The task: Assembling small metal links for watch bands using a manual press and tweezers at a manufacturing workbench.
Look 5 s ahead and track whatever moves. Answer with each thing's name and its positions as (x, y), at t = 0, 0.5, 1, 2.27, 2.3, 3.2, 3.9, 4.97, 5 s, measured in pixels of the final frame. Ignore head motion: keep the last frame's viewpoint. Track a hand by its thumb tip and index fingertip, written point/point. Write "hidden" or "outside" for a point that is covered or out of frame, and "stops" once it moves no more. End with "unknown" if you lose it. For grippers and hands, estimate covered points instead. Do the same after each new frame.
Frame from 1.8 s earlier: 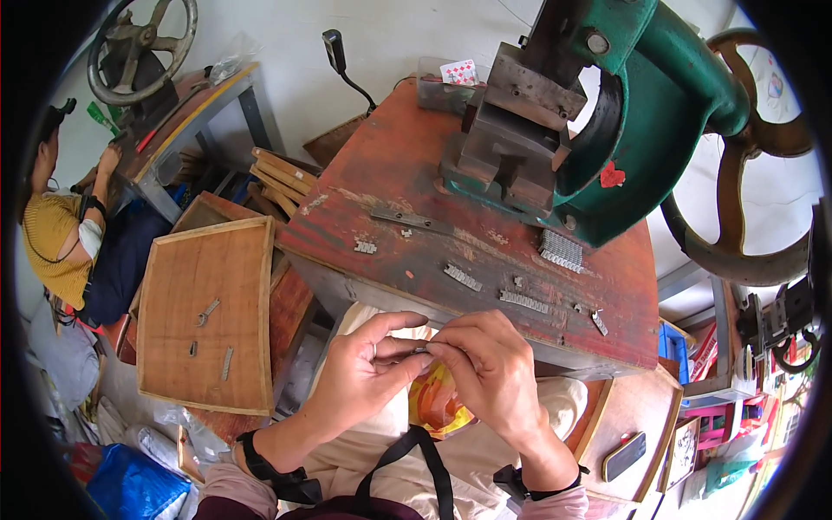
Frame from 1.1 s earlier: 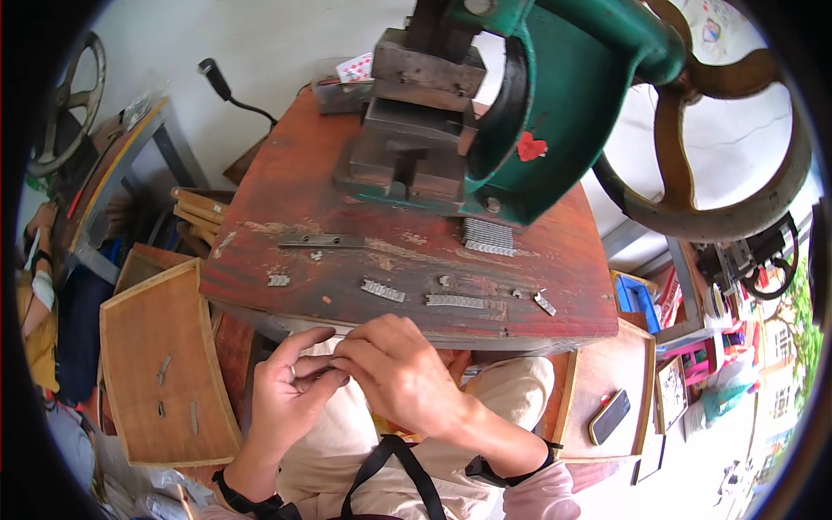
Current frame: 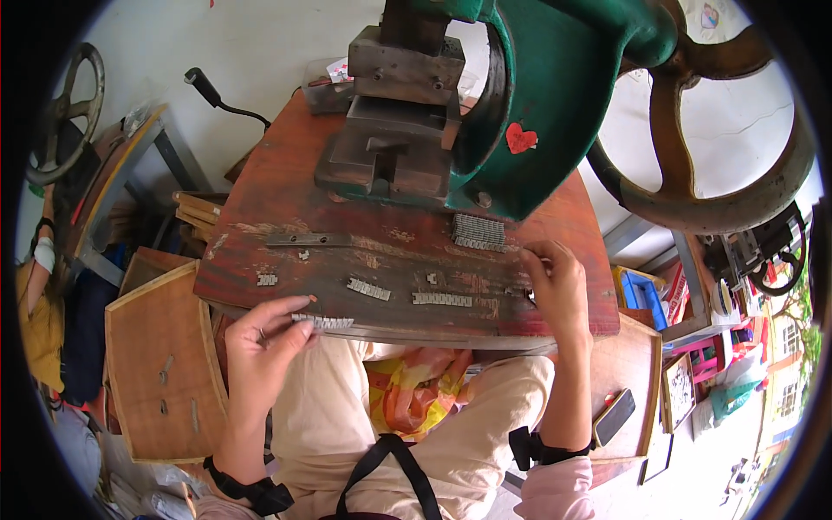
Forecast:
silver link watch band (1): (322, 321) (326, 286) (359, 291) (323, 284) stops
silver link watch band (2): (442, 299) (442, 299) (442, 299) (492, 287) (496, 286) (483, 245) (484, 243) hidden hidden
left hand: (306, 324)/(305, 300) (302, 270)/(306, 255) (366, 287)/(370, 258) (489, 283)/(491, 280) (491, 283)/(492, 280) (462, 245)/(454, 227) (464, 244)/(457, 202) (155, 401)/(149, 397) (164, 407)/(158, 403)
right hand: (528, 255)/(530, 255) (539, 263)/(544, 256) (505, 292)/(507, 284) (489, 315)/(497, 302) (490, 316)/(497, 301) (499, 251)/(512, 223) (507, 254)/(518, 226) (442, 400)/(442, 377) (436, 400)/(435, 377)

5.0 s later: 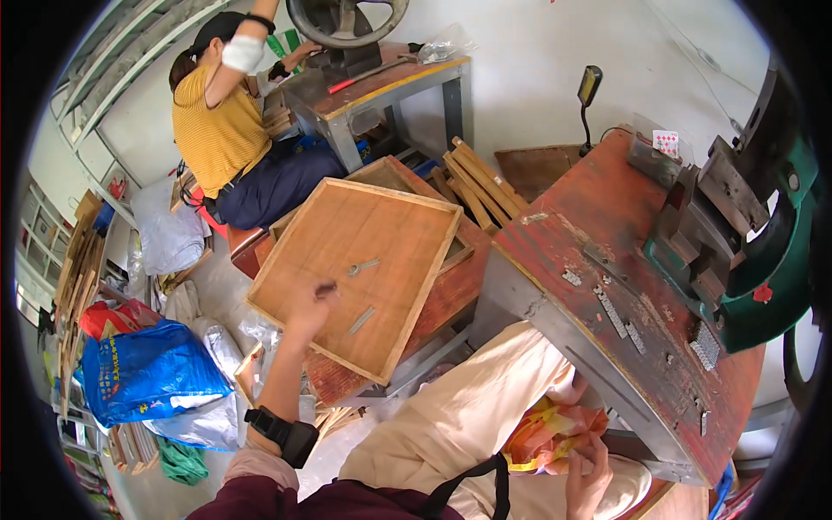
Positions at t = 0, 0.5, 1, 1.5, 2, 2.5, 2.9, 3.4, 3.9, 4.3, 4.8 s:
silver link watch band (3): (361, 320) (375, 317) (416, 312) (503, 354) (541, 369) (564, 383) (564, 399) (556, 404) (562, 419) (560, 412) (557, 398)
left hand: (338, 293)/(333, 284) (376, 320)/(373, 314) (420, 304)/(418, 296) (495, 339)/(498, 331) (524, 351)/(530, 351) (544, 375)/(558, 365) (547, 389)/(559, 373) (545, 412)/(555, 391) (555, 427)/(559, 403) (553, 418)/(556, 394) (544, 400)/(551, 382)
right hand: (580, 454)/(595, 436) (531, 460)/(545, 444) (465, 383)/(475, 357) (502, 377)/(514, 355) (561, 381)/(551, 369) (583, 403)/(579, 385) (581, 419)/(577, 401) (562, 415)/(571, 399) (569, 425)/(572, 419) (570, 415)/(571, 410) (565, 417)/(569, 407)

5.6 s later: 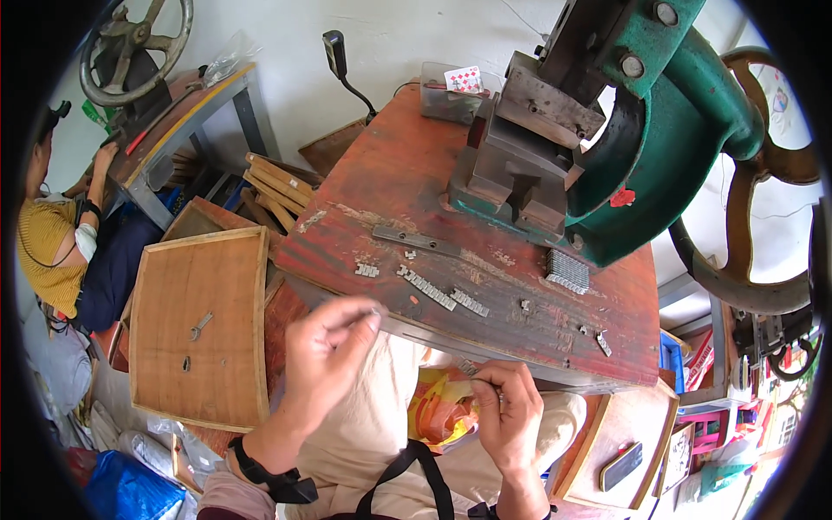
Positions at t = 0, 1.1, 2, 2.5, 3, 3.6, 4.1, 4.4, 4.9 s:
silver link watch band (3): (471, 369) hidden hidden hidden (503, 358) (509, 352) (521, 323) (521, 322) (526, 317)
left hand: (374, 321)/(377, 310) (398, 284)/(408, 273) (388, 284)/(405, 261) (398, 286)/(411, 278) (405, 294)/(417, 277) (407, 294)/(411, 283) unknown

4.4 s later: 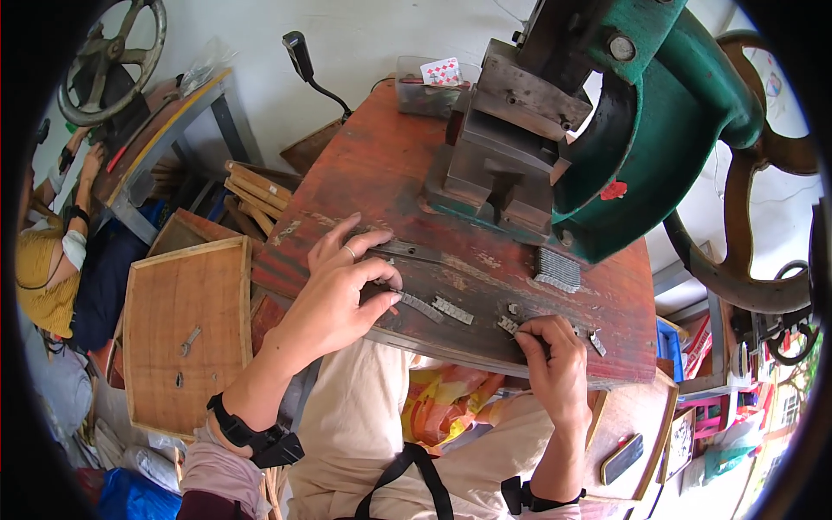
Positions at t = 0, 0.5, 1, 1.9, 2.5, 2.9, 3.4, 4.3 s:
left hand: (388, 301)/(388, 290) (379, 291)/(380, 276) (366, 289)/(373, 273) (438, 319)/(445, 304) (384, 325)/(387, 315) (418, 340)/(423, 333) (319, 328)/(321, 319) (195, 354)/(190, 348)
right hand: (525, 337)/(528, 332) (525, 339)/(528, 332) (514, 336)/(517, 328) (555, 340)/(557, 335) (608, 355)/(611, 351) (601, 357)/(606, 348) (602, 358)/(607, 347) (618, 348)/(620, 346)

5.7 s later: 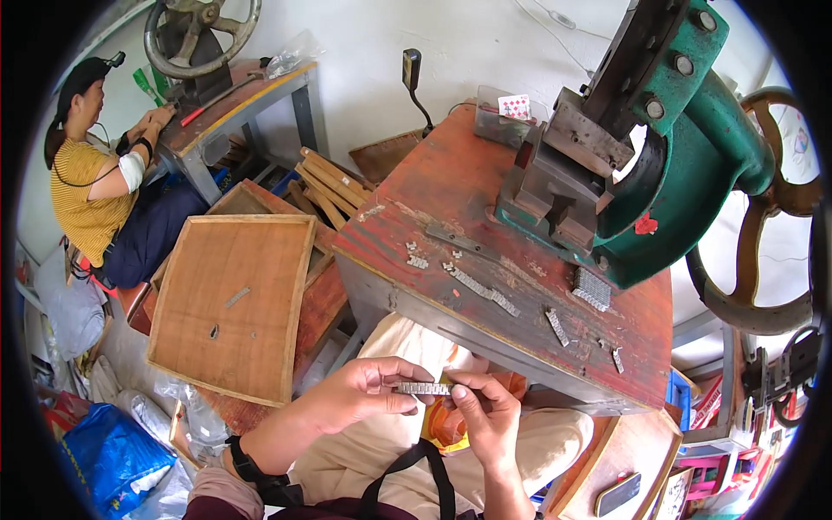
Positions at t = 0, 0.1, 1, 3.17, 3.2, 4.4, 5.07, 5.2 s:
silver link watch band (4): (422, 387) (426, 386) (438, 385) (217, 348) stops
small metal link (1): (254, 334) (254, 334) (254, 334) (259, 339) (258, 339) (259, 312) (245, 325) (245, 325)
left hand: (416, 398)/(431, 381) (419, 405)/(434, 378) (425, 392)/(422, 370) (257, 335)/(254, 333) (255, 334)/(253, 333) (239, 303)/(260, 309) (245, 296)/(241, 290) (249, 299)/(244, 295)
right hand: (454, 390)/(450, 376) (457, 389)/(453, 375) (473, 391)/(467, 373) (453, 387)/(448, 378) (453, 387)/(448, 378) (455, 394)/(448, 380) stops

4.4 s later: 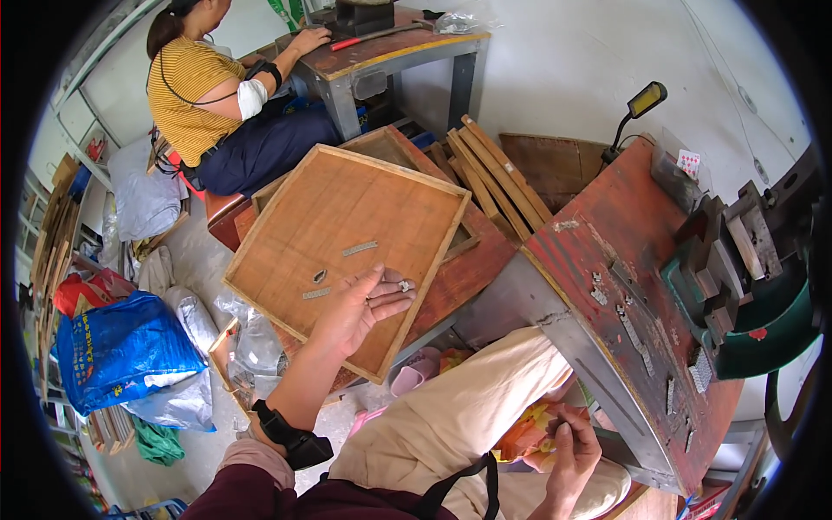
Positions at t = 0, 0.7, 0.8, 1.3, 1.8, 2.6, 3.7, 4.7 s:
silver link watch band (5): (360, 248) (367, 248) (366, 247) (454, 314) (518, 392) (535, 418) (570, 430) (561, 428)
small metal link (1): (404, 285) (361, 281) stops
left hand: (379, 264)/(398, 277) (364, 248)/(361, 240) (366, 252)/(362, 246) (442, 300)/(442, 296) (516, 402)/(511, 383) (525, 429)/(526, 403) (564, 441)/(568, 421) (569, 439)/(568, 423)
right hand: (564, 428)/(563, 412) (559, 428)/(557, 414) (557, 426)/(556, 413) (532, 418)/(535, 405) (531, 413)/(542, 401) (583, 424)/(598, 415) (568, 447)/(575, 442) (669, 416)/(673, 410)

